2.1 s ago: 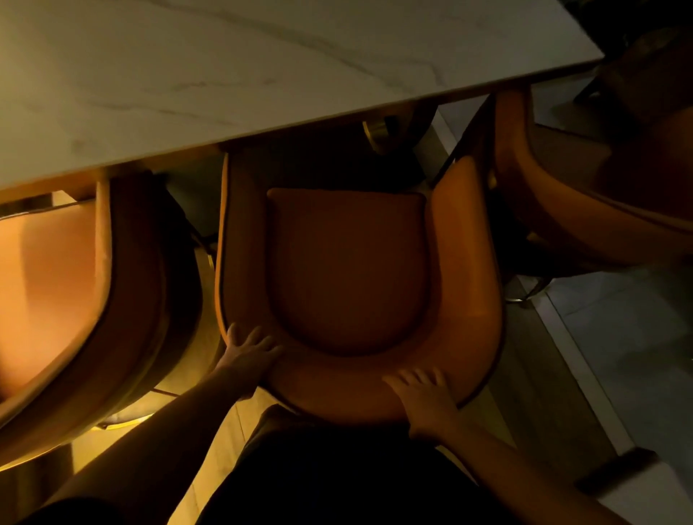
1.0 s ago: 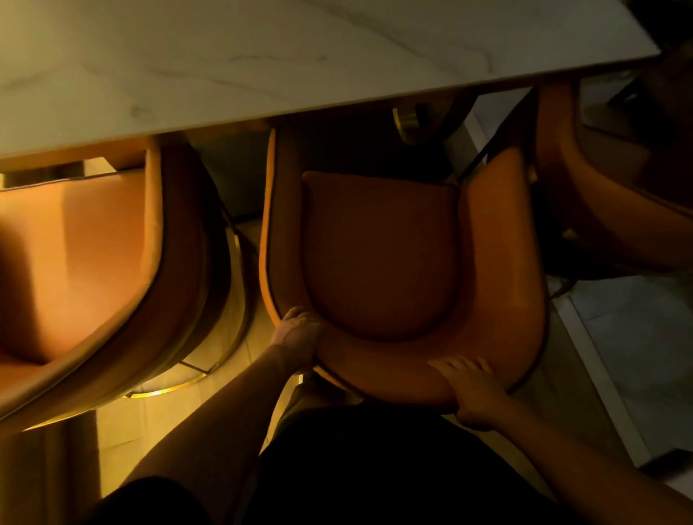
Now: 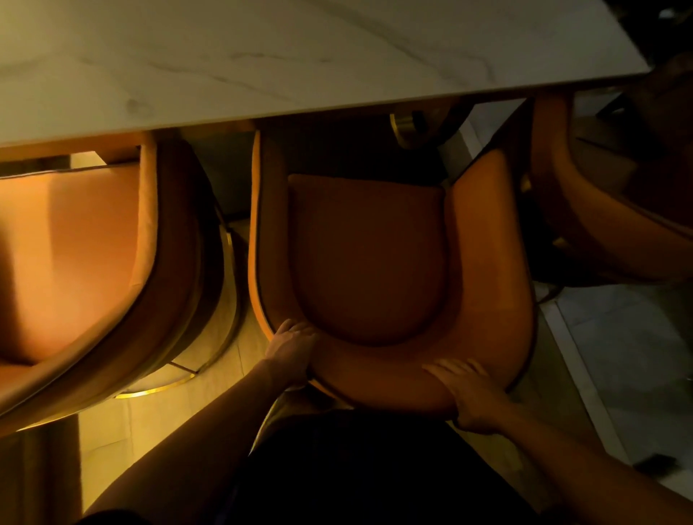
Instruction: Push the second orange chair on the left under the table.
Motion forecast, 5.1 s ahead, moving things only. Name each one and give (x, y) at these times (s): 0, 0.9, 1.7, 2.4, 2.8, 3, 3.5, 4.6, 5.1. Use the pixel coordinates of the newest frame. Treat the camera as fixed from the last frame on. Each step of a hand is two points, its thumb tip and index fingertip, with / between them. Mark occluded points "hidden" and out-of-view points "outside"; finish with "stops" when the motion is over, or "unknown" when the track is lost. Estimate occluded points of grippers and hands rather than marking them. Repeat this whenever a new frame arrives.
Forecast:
orange leather chair: (381, 275) (403, 266) (389, 257) (354, 245) (355, 242) (358, 245) (359, 252) (360, 271) (362, 266)
left hand: (313, 368)/(324, 337) (354, 402)/(351, 346) (352, 382)/(347, 341) (338, 375)/(326, 338) (329, 369)/(326, 335) (326, 366)/(326, 334) (333, 381)/(327, 337) (355, 397)/(352, 362) (400, 399)/(387, 364)
right hand: (449, 414)/(423, 360) (497, 387)/(466, 342) (494, 364)/(462, 327) (477, 326)/(436, 300) (478, 326)/(435, 301) (480, 326)/(435, 301) (475, 333)/(439, 298) (425, 395)/(399, 345) (438, 419)/(411, 362)

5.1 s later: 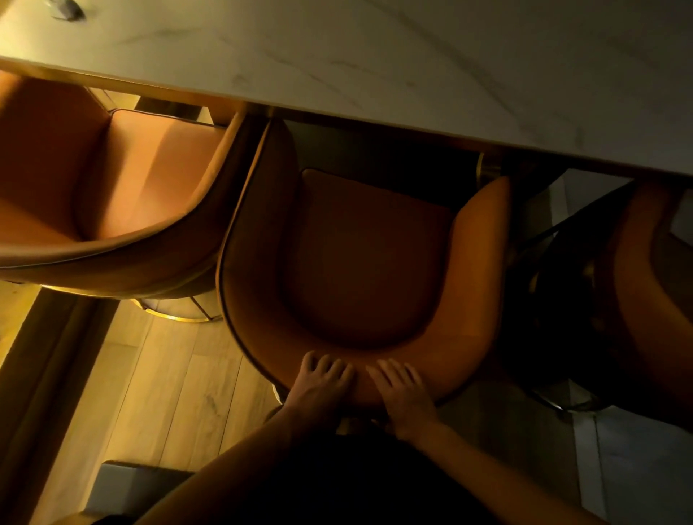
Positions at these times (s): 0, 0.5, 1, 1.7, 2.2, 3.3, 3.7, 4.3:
orange leather chair: (363, 271) (367, 270) (372, 263) (374, 256) (380, 253) (374, 251) (370, 248) (370, 235)
left hand: (342, 406)/(346, 369) (356, 410)/(345, 381) (360, 397)/(359, 367) (364, 408)/(362, 369) (370, 399)/(364, 366) (346, 400)/(347, 358) (347, 388)/(348, 355) (351, 351)/(353, 336)
right hand: (371, 444)/(372, 380) (384, 399)/(369, 379) (388, 404)/(373, 366) (385, 411)/(378, 368) (395, 394)/(377, 352) (383, 402)/(382, 353) (380, 389)/(365, 360) (372, 366)/(370, 342)

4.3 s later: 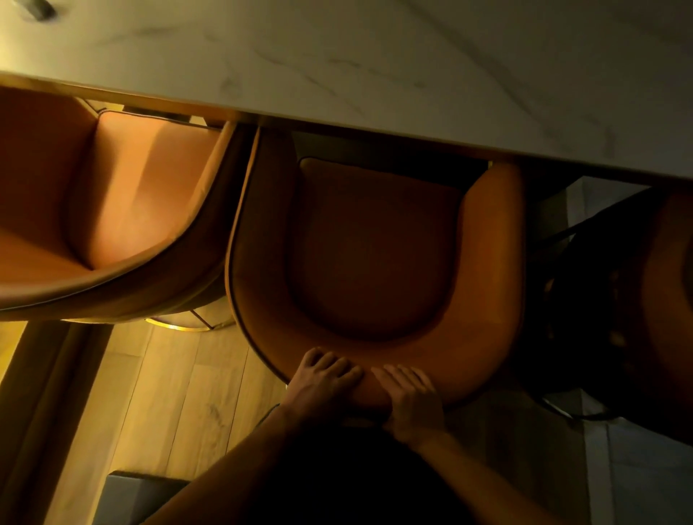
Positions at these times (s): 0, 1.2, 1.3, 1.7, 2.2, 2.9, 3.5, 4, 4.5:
orange leather chair: (375, 265) (382, 256) (382, 250) (386, 237) (391, 237) (407, 245) (393, 236) stops
left hand: (354, 399)/(357, 377) (361, 387)/(360, 356) (362, 380)/(363, 348) (361, 360)/(370, 327) (360, 357)/(369, 323) (401, 370)/(383, 317) (447, 348)/(434, 321) (471, 333)/(457, 317) (471, 336)/(455, 314)
right hand: (377, 416)/(374, 383) (364, 400)/(377, 357) (364, 388)/(381, 347) (384, 356)/(385, 319) (380, 362)/(384, 317) (479, 350)/(465, 307) (513, 316)/(485, 282) (525, 287)/(483, 275) (522, 288)/(480, 275)

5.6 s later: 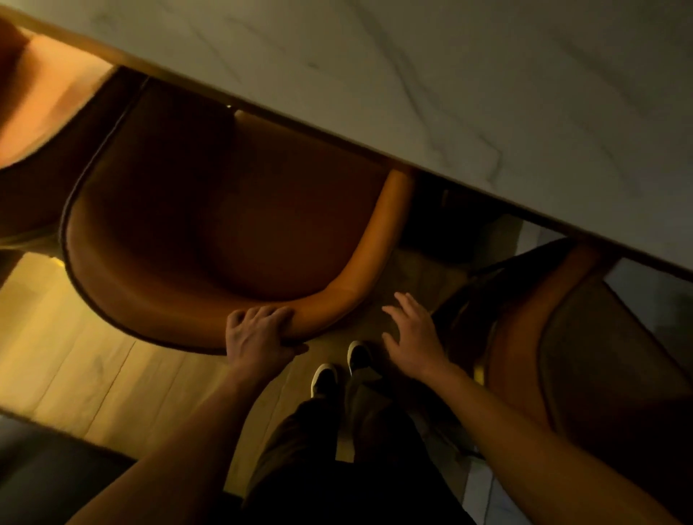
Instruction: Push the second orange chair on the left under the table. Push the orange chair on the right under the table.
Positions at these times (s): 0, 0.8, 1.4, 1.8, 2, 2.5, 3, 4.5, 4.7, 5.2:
orange leather chair: (244, 217) (280, 223) stops
orange leather chair: (590, 373) outside outside outside outside outside outside (683, 484) (676, 482) (689, 487)
left hand: (307, 344)/(291, 304) (496, 416)/(496, 379) (584, 508)/(595, 457) (543, 475)/(571, 444) (540, 472)/(571, 445) (547, 474)/(555, 454) (556, 512)/(552, 475) (529, 522)/(528, 500) outside/(528, 494) outside/(541, 484)
right hand: (383, 328)/(384, 300) (569, 487)/(608, 461) outside outside outside outside outside outside outside outside

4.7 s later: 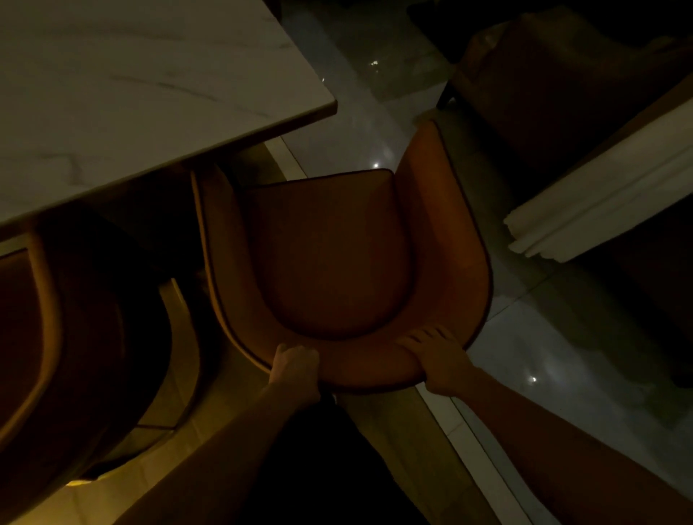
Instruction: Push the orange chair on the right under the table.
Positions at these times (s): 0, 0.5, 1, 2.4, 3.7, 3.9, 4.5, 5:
orange leather chair: (339, 266) (334, 262) (355, 266) (365, 260) (387, 255) (389, 252) (391, 246) (396, 251)
left hand: (326, 391)/(317, 362) (332, 390)/(321, 346) (404, 390)/(392, 341) (494, 303)/(448, 283) (485, 268)/(449, 275) (484, 266)/(446, 274) (493, 268)/(474, 287) (498, 253)/(474, 281)
right hand: (426, 383)/(403, 347) (398, 381)/(402, 337) (438, 373)/(424, 332) (489, 246)/(457, 244) (473, 212)/(432, 212) (473, 212)/(433, 212) (466, 211)/(434, 210) (470, 207)/(438, 208)

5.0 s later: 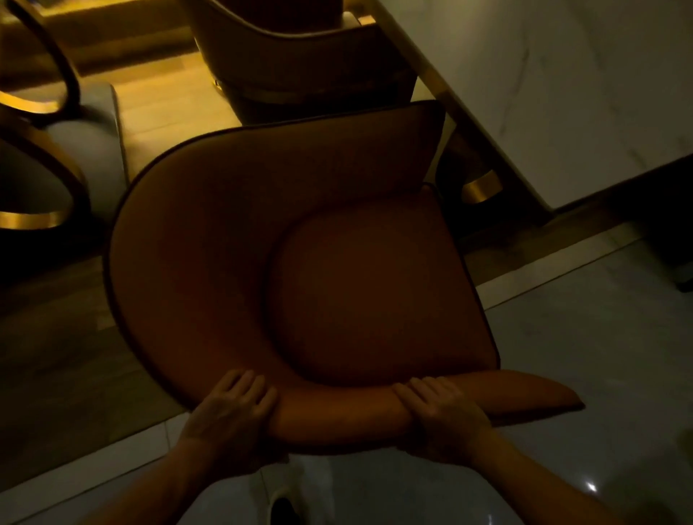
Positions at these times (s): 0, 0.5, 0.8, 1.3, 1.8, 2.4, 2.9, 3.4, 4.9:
orange leather chair: (323, 284) (320, 279) (323, 259) (316, 221) (310, 191) (311, 185) (309, 186) (288, 181) (293, 140)
left hand: (292, 455)/(263, 404) (294, 444)/(264, 394) (300, 414)/(269, 372) (289, 347)/(263, 314) (286, 300)/(264, 271) (287, 296)/(263, 267) (285, 300)/(259, 273) (264, 297)/(270, 256) (125, 168)/(158, 131)
right hand: (395, 443)/(400, 386) (435, 422)/(449, 377) (436, 389)/(446, 347) (418, 341)/(428, 299) (411, 296)/(420, 261) (410, 293)/(420, 259) (411, 298)/(415, 257) (325, 312)/(336, 265) (154, 221)/(196, 187)

